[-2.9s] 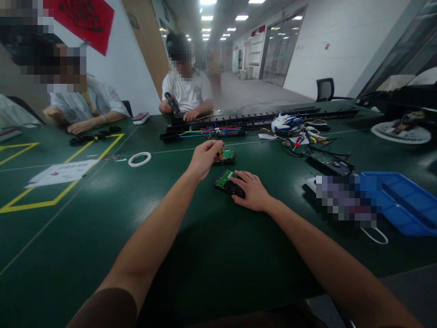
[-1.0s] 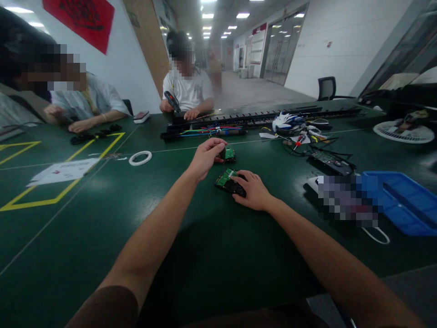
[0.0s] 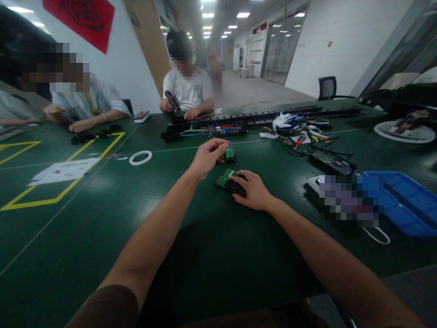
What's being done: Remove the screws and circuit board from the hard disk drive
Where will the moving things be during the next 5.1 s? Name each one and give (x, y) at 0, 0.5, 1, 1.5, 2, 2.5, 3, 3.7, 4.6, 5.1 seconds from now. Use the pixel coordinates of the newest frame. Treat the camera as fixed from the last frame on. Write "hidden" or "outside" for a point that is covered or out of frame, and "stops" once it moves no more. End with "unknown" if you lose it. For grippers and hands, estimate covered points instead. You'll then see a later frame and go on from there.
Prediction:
black and yellow screwdriver: (223, 154) (222, 152) (223, 152) (223, 154) (223, 153) (222, 151) (223, 154) (222, 152) (224, 153) (217, 147)

